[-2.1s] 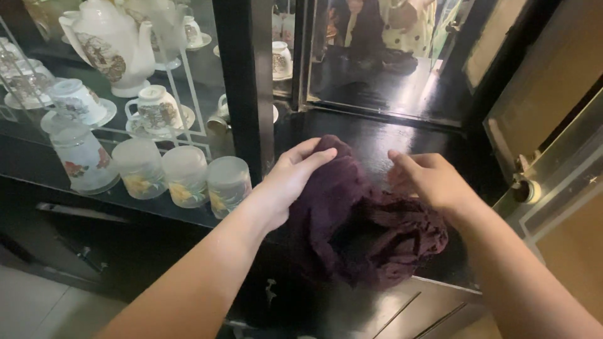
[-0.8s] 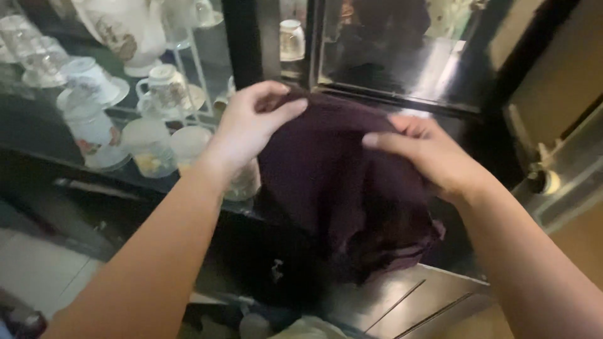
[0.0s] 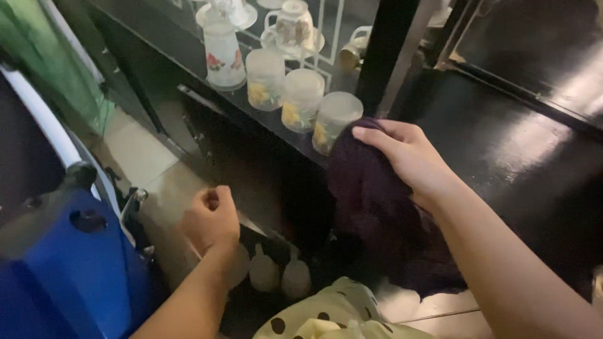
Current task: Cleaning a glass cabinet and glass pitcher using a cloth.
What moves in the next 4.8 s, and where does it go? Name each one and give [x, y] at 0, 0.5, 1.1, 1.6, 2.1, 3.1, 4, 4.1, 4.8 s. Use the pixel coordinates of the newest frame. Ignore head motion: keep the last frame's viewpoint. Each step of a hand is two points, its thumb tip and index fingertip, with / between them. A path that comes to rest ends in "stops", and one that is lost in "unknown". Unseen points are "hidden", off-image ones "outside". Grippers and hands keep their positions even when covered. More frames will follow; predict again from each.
dark purple cloth: [384, 212] [363, 209] [368, 205] [383, 208] [380, 205] [394, 201] [452, 178] [464, 173] [509, 122]
frosted glass pitcher with flower print: [226, 259] [226, 259] [226, 259] [226, 259] [224, 235] [217, 176] [220, 122] [227, 102] [450, 45]
left hand: [221, 187]/[221, 199] [208, 256]/[197, 268] [219, 282]/[212, 292] [225, 273]/[216, 275] [227, 286]/[211, 278] [207, 205]/[205, 218] [146, 131]/[182, 161] [131, 107]/[168, 123] outside/[414, 42]
right hand: [361, 131]/[351, 135] [336, 135]/[326, 137] [342, 137]/[334, 140] [352, 146]/[344, 148] [353, 144]/[344, 145] [378, 128]/[365, 130] [495, 65]/[473, 75] [516, 53]/[494, 64] outside

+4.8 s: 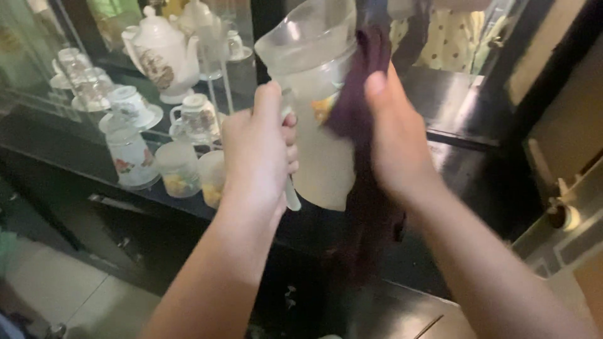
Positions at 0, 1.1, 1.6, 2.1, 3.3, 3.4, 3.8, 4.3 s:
dark purple cloth: [366, 160] [433, 174] [425, 250] [413, 231] [409, 195] [409, 202] [444, 196] [485, 198]
frosted glass pitcher with flower print: [320, 113] [397, 127] [428, 136] [409, 107] [386, 124] [385, 131] [430, 135] [436, 166]
left hand: [268, 81]/[285, 120] [366, 71]/[372, 107] [357, 87]/[357, 105] [337, 83]/[350, 112] [339, 93]/[352, 118] [340, 103]/[352, 125] [398, 90]/[393, 127] [413, 96]/[396, 131]
right hand: [371, 81]/[375, 51] [452, 86]/[457, 61] [466, 126]/[439, 136] [479, 140]/[437, 141] [390, 194]/[391, 165] [397, 201]/[397, 175] [501, 119]/[471, 101] [543, 74]/[488, 80]

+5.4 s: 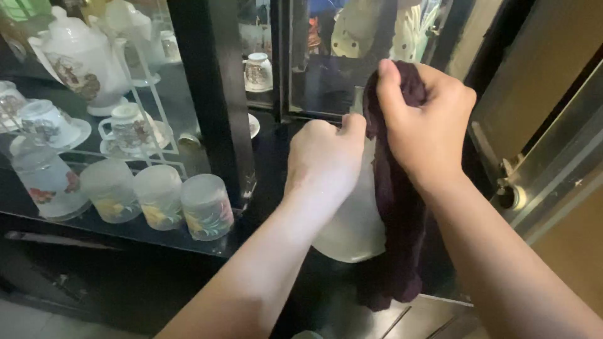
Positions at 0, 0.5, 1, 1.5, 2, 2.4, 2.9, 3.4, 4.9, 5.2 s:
dark purple cloth: [396, 193] [431, 179] [438, 209] [430, 197] [397, 266] [406, 210] [352, 136] [376, 157] [385, 264] [379, 264]
frosted glass pitcher with flower print: [363, 188] [369, 194] [359, 199] [348, 197] [376, 135] [364, 104] [345, 85] [327, 126] [419, 125] [361, 115]
left hand: [350, 110]/[345, 150] [342, 123]/[344, 164] [340, 124]/[330, 164] [326, 122]/[319, 157] [283, 77]/[282, 110] [289, 148]/[294, 153] [316, 171]/[311, 171] [299, 173]/[292, 177] [304, 90]/[320, 117] [278, 76]/[302, 108]
right hand: [384, 65]/[398, 87] [453, 56]/[436, 86] [423, 88]/[401, 96] [448, 93]/[419, 101] [412, 93]/[379, 117] [472, 92]/[439, 82] [373, 133]/[362, 100] [408, 96]/[410, 71] [449, 148]/[414, 148] [453, 164]/[415, 165]

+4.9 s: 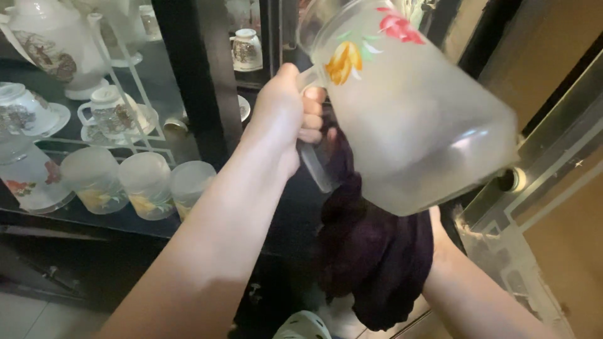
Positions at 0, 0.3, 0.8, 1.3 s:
dark purple cloth: [375, 247] [369, 247] [351, 182] [355, 177]
frosted glass pitcher with flower print: [410, 104] [350, 94] [343, 92] [343, 95]
left hand: [288, 68]/[306, 96] [260, 51]/[287, 87] [287, 60]/[315, 94] [315, 67]/[316, 95]
right hand: [440, 128]/[405, 128] [443, 144]/[405, 146] [352, 142]/[359, 110] [352, 128]/[370, 78]

